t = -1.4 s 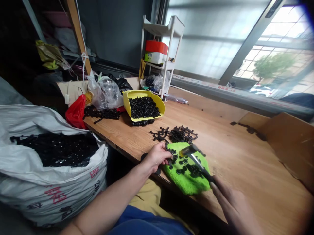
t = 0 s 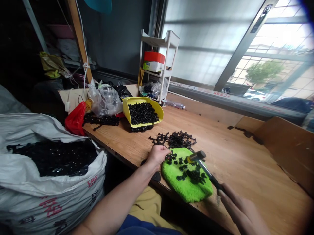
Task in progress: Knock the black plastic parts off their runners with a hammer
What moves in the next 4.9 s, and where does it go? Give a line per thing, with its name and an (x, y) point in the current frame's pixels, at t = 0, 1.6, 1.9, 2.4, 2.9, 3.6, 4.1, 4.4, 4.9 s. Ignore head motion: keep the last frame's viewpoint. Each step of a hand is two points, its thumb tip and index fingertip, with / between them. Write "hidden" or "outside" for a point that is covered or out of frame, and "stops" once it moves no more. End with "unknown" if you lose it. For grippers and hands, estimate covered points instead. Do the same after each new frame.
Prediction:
hammer with yellow tip: (206, 170) (191, 160) (191, 161) (203, 162) (206, 169) (209, 176) (196, 165) (194, 165) (208, 167)
black plastic runner with parts: (170, 157) (173, 153) (173, 153) (170, 155) (170, 156) (173, 161) stops
left hand: (171, 152)/(170, 153) (173, 152)/(173, 153) (173, 152)/(173, 153) (173, 152)/(171, 154) (171, 154)/(170, 154) (173, 158)/(173, 156) (173, 157)/(174, 158) (173, 158)/(174, 160) (173, 158)/(172, 161)
right hand: (222, 198)/(217, 183) (205, 174)/(202, 176) (206, 175)/(202, 176) (217, 182)/(211, 184) unknown

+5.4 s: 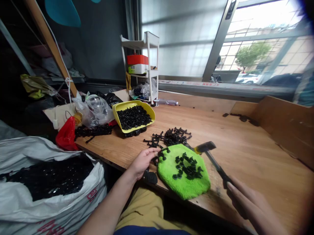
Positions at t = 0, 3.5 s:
hammer with yellow tip: (215, 163) (205, 161)
black plastic runner with parts: (161, 154) (170, 153)
left hand: (160, 151)/(163, 151) (173, 149)/(164, 147)
right hand: (228, 182)/(221, 174) (220, 183)/(213, 172)

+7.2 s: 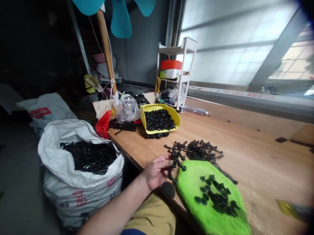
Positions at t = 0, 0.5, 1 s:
black plastic runner with parts: (176, 163) (174, 167) (183, 177)
left hand: (175, 163)/(177, 158) (174, 169)/(175, 163) (188, 178)/(182, 174)

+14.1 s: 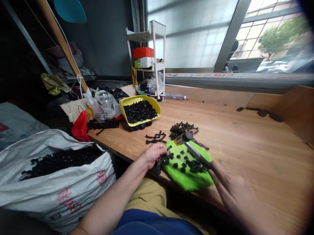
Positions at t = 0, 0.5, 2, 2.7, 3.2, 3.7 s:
hammer with yellow tip: (194, 152) (190, 156) (209, 172) (194, 170) (206, 170) (219, 169)
black plastic runner with parts: (166, 157) (167, 157) (173, 160) (171, 158) (176, 147) (175, 149)
left hand: (170, 153)/(164, 153) (170, 153)/(164, 153) (176, 159)/(171, 152) (176, 159)/(171, 154) (175, 145)/(170, 141) (175, 146)/(170, 141)
right hand: (207, 173)/(207, 176) (209, 174)/(209, 179) (227, 201)/(217, 187) (211, 191)/(214, 199) unknown

